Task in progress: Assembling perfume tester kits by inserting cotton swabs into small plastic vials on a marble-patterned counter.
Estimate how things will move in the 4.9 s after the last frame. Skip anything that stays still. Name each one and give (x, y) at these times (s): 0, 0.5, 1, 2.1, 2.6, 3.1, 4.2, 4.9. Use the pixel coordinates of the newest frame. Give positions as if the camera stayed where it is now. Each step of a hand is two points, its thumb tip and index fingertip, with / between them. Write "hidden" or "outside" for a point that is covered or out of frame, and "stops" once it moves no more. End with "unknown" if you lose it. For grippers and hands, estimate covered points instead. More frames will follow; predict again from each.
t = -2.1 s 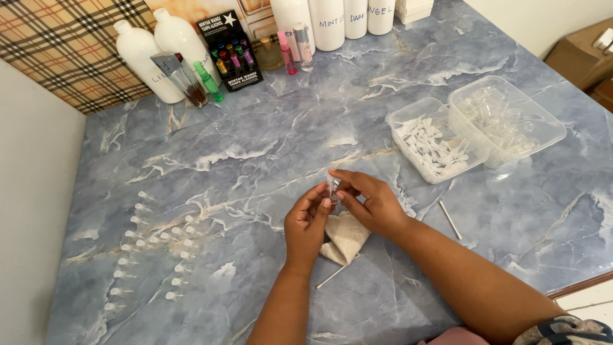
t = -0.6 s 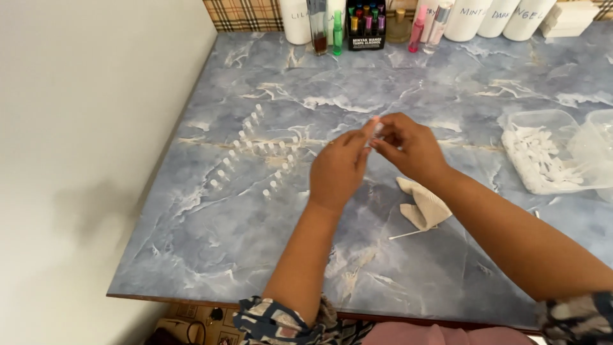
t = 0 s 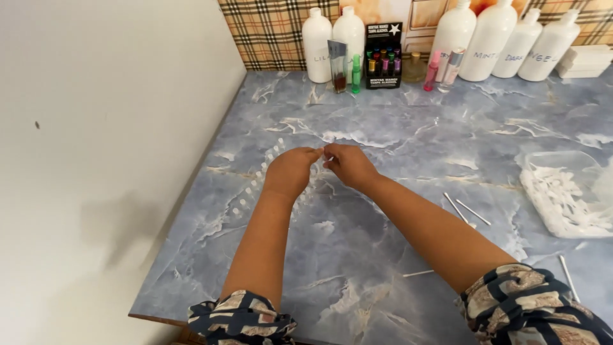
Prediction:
left hand: (303, 163)/(323, 150) (296, 169)/(314, 160) (298, 169)/(314, 164) (383, 164)/(397, 150) (434, 216)/(442, 200) (433, 221)/(443, 200) (439, 216)/(439, 192) (444, 218)/(439, 199)
right hand: (328, 164)/(325, 156) (323, 172)/(320, 166) (324, 174)/(319, 164) (381, 195)/(383, 186) (427, 231)/(429, 220) (427, 230)/(428, 215) (435, 222)/(434, 204) (439, 225)/(436, 207)

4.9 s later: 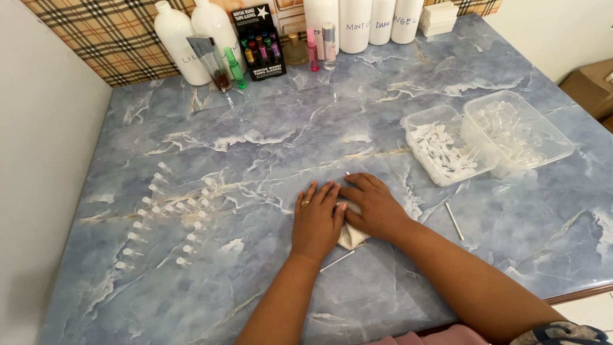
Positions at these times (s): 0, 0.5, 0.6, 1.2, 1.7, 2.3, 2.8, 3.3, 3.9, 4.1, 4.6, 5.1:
small clear plastic vial: hidden hidden hidden hidden hidden (526, 100) (385, 135) (341, 166) stops
left hand: (345, 205)/(339, 186) (361, 182)/(359, 160) (392, 163)/(393, 138) (506, 140)/(505, 132) (507, 130)/(507, 121) (505, 115)/(513, 100) (380, 140)/(378, 123) (336, 168)/(328, 153) (342, 172)/(338, 153) stops
right hand: (344, 211)/(339, 194) (361, 191)/(357, 171) (388, 170)/(387, 150) (526, 127)/(521, 119) (515, 131)/(518, 115) (523, 106)/(529, 94) (392, 138)/(393, 123) (346, 173)/(346, 161) (346, 173)/(347, 148) (345, 175)/(342, 150) (345, 176)/(341, 153) (346, 175)/(348, 148)

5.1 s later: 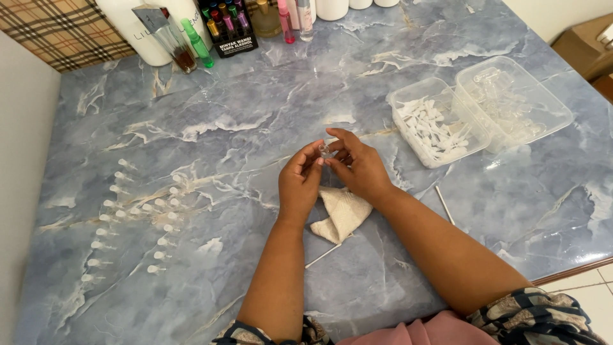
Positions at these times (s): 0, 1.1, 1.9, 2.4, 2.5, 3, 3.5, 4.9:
right hand: (328, 162)/(329, 132) (328, 153)/(326, 145) (327, 149)/(328, 140) (327, 153)/(328, 142) (327, 152)/(328, 142) (329, 151)/(326, 141) (331, 148)/(333, 143) (329, 151)/(328, 142)

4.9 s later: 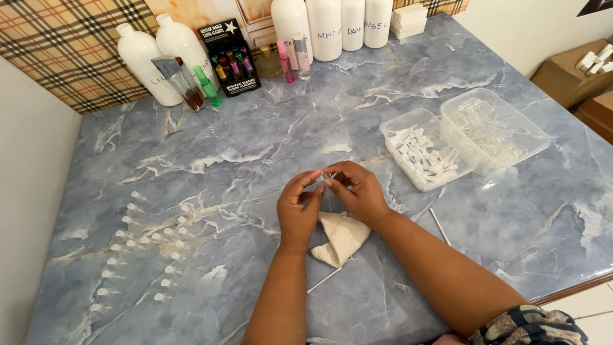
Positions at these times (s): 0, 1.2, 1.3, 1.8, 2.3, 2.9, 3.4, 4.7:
left hand: (325, 187)/(319, 172) (314, 181)/(308, 163) (315, 182)/(307, 164) (319, 183)/(309, 168) (323, 184)/(314, 172) (310, 180)/(304, 161) (311, 179)/(308, 165) (316, 182)/(309, 169)

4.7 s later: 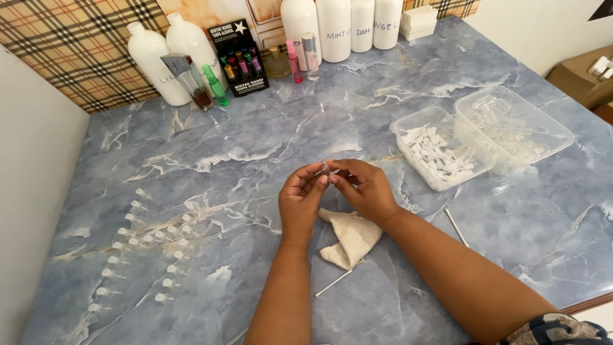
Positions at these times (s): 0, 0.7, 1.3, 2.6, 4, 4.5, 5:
small clear plastic vial: (327, 170) (335, 171) (333, 176) (331, 174) (314, 173) (329, 176) (320, 171)
cream cloth: (350, 238) (350, 238) (350, 238) (350, 238) (347, 244) (337, 195) (337, 201)
left hand: (327, 177)/(319, 164) (339, 179)/(331, 167) (336, 181)/(334, 169) (334, 181)/(328, 162) (322, 176)/(314, 159) (339, 182)/(331, 162) (325, 176)/(316, 159)
right hand: (330, 177)/(329, 163) (335, 178)/(338, 171) (333, 176)/(338, 171) (336, 172)/(335, 165) (339, 229)/(333, 221) (344, 167)/(345, 149) (336, 178)/(337, 172)

